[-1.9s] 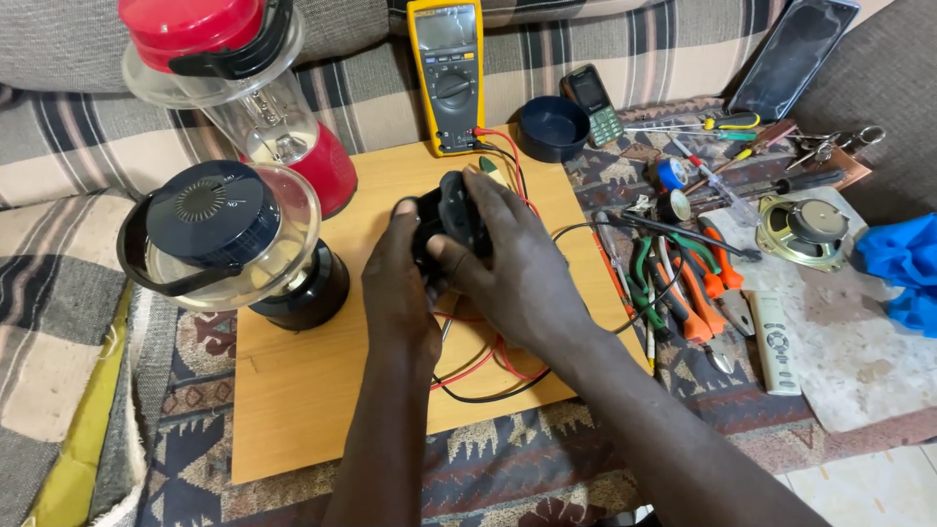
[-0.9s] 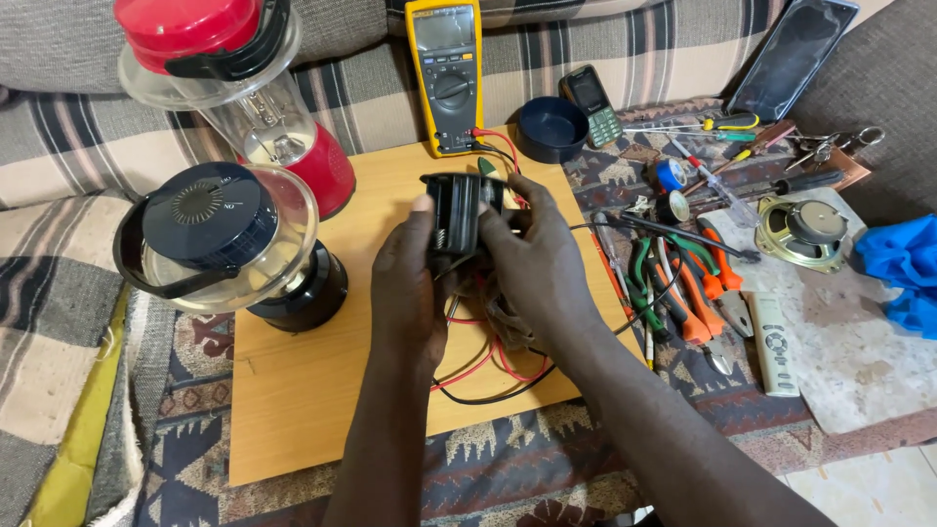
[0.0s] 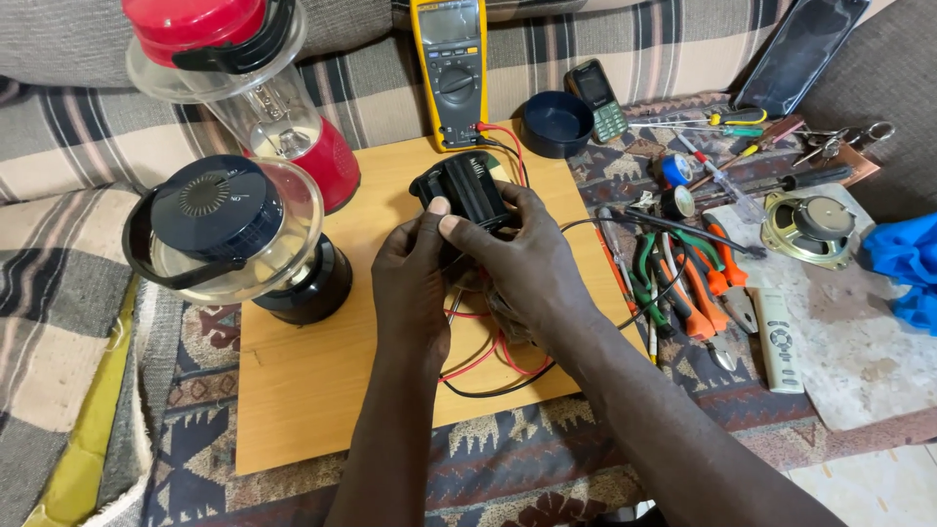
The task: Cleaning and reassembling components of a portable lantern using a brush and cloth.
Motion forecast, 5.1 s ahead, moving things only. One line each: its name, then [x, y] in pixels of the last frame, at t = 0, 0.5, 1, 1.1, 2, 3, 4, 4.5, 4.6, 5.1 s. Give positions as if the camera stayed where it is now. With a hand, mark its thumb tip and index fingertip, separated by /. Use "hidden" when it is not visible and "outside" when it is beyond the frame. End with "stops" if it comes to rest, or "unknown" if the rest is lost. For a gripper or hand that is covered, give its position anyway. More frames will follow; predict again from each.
black battery holder: [466, 195] [478, 194] [487, 210] [489, 209] [491, 224] [443, 266] hidden hidden hidden [445, 266]
dark blue lantern with clear globe: [252, 242] [249, 238] [246, 235] [247, 236] [274, 232] [277, 227] [308, 222] [323, 219] [311, 222] [267, 231]
left hand: [449, 193]/[452, 213] [327, 254]/[263, 298] [325, 218]/[260, 247] [308, 194]/[280, 211] [228, 214]/[289, 180] [223, 214]/[300, 178] [263, 206]/[329, 181] [279, 206]/[352, 179] [266, 209]/[333, 182] [216, 220]/[283, 180]
right hand: [449, 217]/[496, 190] [482, 188]/[509, 198] [528, 166]/[497, 197] [529, 163]/[505, 193] [542, 149]/[476, 179] [444, 219]/[469, 204] [395, 259]/[393, 247] [395, 268]/[390, 253] [399, 263]/[393, 250] [453, 207]/[459, 223]

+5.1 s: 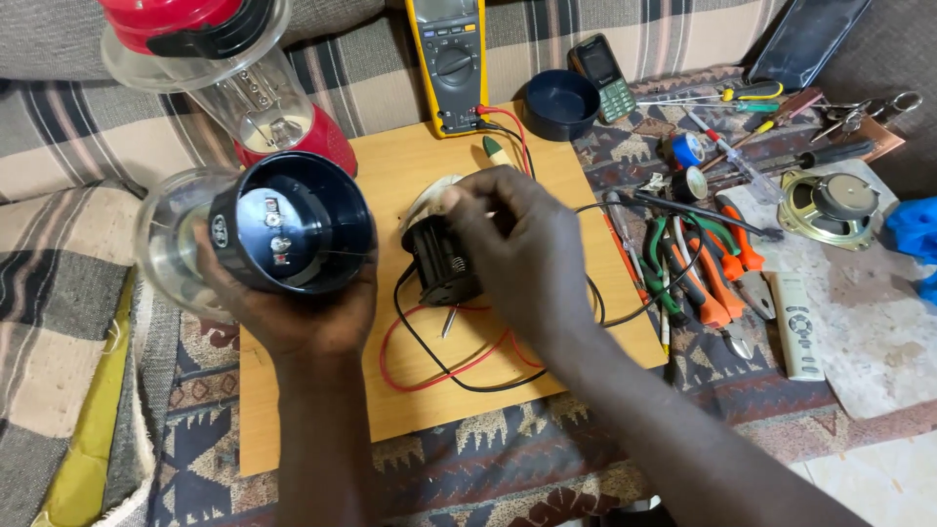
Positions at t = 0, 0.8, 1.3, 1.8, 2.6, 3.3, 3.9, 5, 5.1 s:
dark blue lantern with clear globe: [252, 230] [310, 214] [318, 212] [322, 213] [324, 212] [318, 213] stops
left hand: [199, 219]/[269, 174] [274, 197]/[343, 171] [284, 197]/[357, 168] [294, 199]/[366, 167] [299, 194]/[365, 166] [288, 199]/[362, 173] [294, 194]/[364, 174] [284, 197]/[364, 177] [283, 195]/[358, 177]
right hand: [449, 198]/[456, 215] [405, 247]/[389, 222] [400, 245]/[384, 223] [404, 238]/[392, 207] [401, 210]/[392, 208] [386, 229]/[381, 222] [414, 240]/[413, 219] [410, 260]/[390, 254] [409, 261]/[385, 250]

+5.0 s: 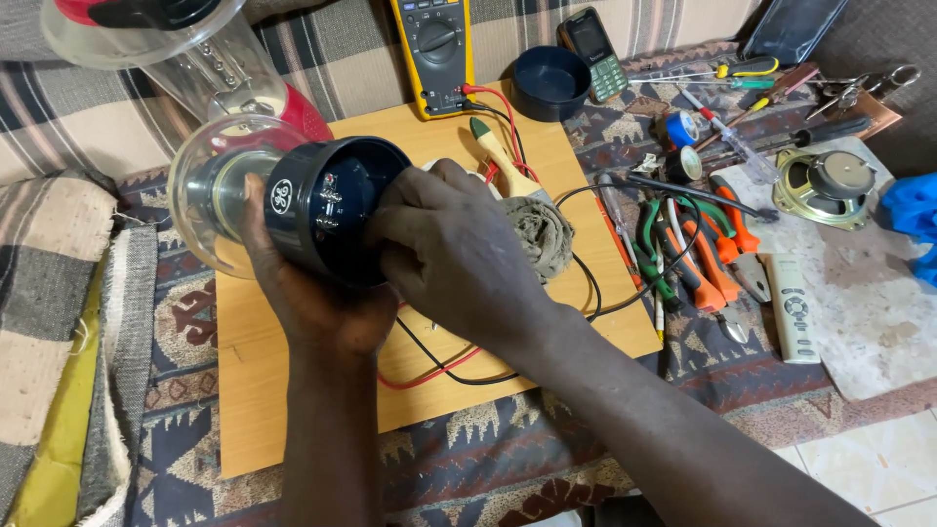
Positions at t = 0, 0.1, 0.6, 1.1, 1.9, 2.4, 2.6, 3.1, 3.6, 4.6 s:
black battery holder: hidden hidden hidden hidden [425, 268] [436, 233] [431, 226] [441, 148] [428, 167] [452, 170]
dark blue lantern with clear globe: [287, 201] [287, 199] [296, 198] [295, 201] [290, 204] [255, 219] [251, 219] [238, 223] [237, 220] [226, 212]
left hand: [251, 182]/[341, 160] [251, 180]/[333, 159] [260, 177]/[341, 159] [261, 185]/[332, 157] [249, 186]/[316, 154] [209, 206]/[284, 161] [197, 209]/[277, 163] [179, 218]/[268, 170] [173, 221]/[255, 171] [161, 222]/[245, 155]
right hand: [393, 248]/[371, 242] [392, 249]/[365, 238] [354, 221]/[375, 215] [386, 238]/[368, 217] [413, 162]/[403, 139] [394, 247]/[462, 191] [406, 271]/[464, 175] [444, 210]/[478, 95] [444, 213]/[449, 120] [483, 142]/[461, 151]

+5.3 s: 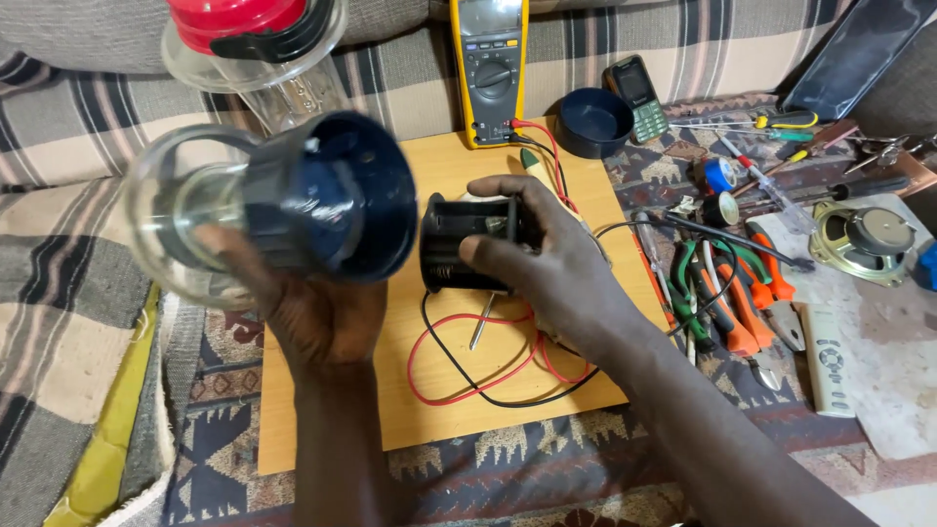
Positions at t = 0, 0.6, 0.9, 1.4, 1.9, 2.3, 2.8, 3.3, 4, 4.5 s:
black battery holder: [471, 243] [477, 220] [465, 228] [421, 258] [416, 252] [405, 261] [406, 255] [408, 247] [446, 227] [434, 237]
dark blue lantern with clear globe: [266, 208] [299, 209] [322, 210] [295, 233] [300, 225] [307, 228] [332, 221] [335, 231] [350, 231] [341, 237]
left hand: [204, 240]/[261, 135] [244, 221]/[303, 152] [285, 205]/[326, 171] [241, 210]/[305, 171] [271, 216]/[339, 175] [275, 221]/[347, 178] [293, 217]/[368, 177] [310, 225]/[388, 182] [304, 216]/[376, 195] [294, 218]/[378, 198]
right hand: [471, 248]/[473, 198] [466, 259]/[504, 163] [439, 268]/[484, 149] [398, 327]/[445, 219] [366, 319]/[432, 195] [358, 333]/[404, 203] [345, 336]/[399, 187] [366, 309]/[413, 176] [414, 251]/[442, 187] [402, 260]/[438, 180]

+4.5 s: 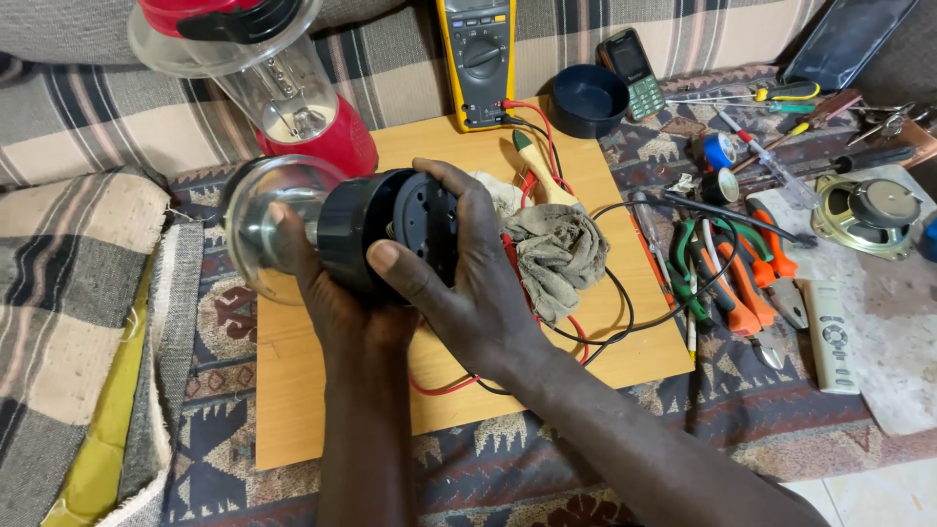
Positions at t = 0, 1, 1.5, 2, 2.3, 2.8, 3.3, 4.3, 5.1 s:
black battery holder: [420, 227] [458, 237] [455, 236] [465, 239] [460, 240] [452, 233] [443, 229] [451, 211] [446, 216]
dark blue lantern with clear globe: [325, 230] [343, 232] [342, 236] [351, 241] [345, 239] [348, 234] [345, 230] [371, 216] [363, 218]
left hand: [274, 212]/[362, 188] [310, 199]/[366, 177] [305, 203]/[309, 165] [319, 185]/[332, 215] [310, 183]/[337, 197] [320, 189]/[364, 188] [314, 189]/[374, 181] [349, 188]/[423, 180] [337, 193]/[417, 181]
right hand: [385, 251]/[422, 167] [493, 182]/[453, 145] [483, 185]/[431, 172] [483, 186]/[446, 170] [467, 181]/[436, 159] [470, 170]/[434, 160] [455, 177]/[436, 157] [468, 158]/[445, 130] [481, 161]/[465, 124]

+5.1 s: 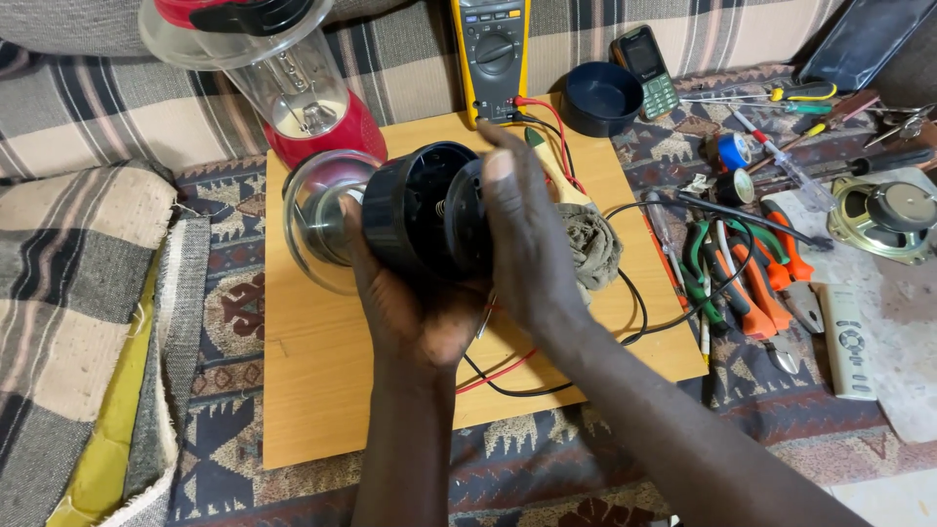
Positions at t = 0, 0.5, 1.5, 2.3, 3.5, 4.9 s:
black battery holder: [460, 215] [473, 218] [448, 208] [444, 208] [416, 204] [410, 205]
dark blue lantern with clear globe: [375, 217] [375, 217] [350, 217] [331, 218] [313, 219] [307, 222]
dark blue round base cap: [602, 98] [600, 98] [560, 164] [556, 208] [525, 220] [524, 224]
left hand: [349, 190]/[430, 179] [345, 210]/[420, 166] [320, 208]/[402, 155] [305, 210]/[380, 160] [284, 215]/[368, 158] [281, 211]/[366, 157]
right hand: [498, 160]/[480, 121] [584, 145]/[597, 109] [572, 172]/[590, 143] [608, 135]/[508, 148] [572, 157]/[511, 174] [567, 156]/[513, 165]

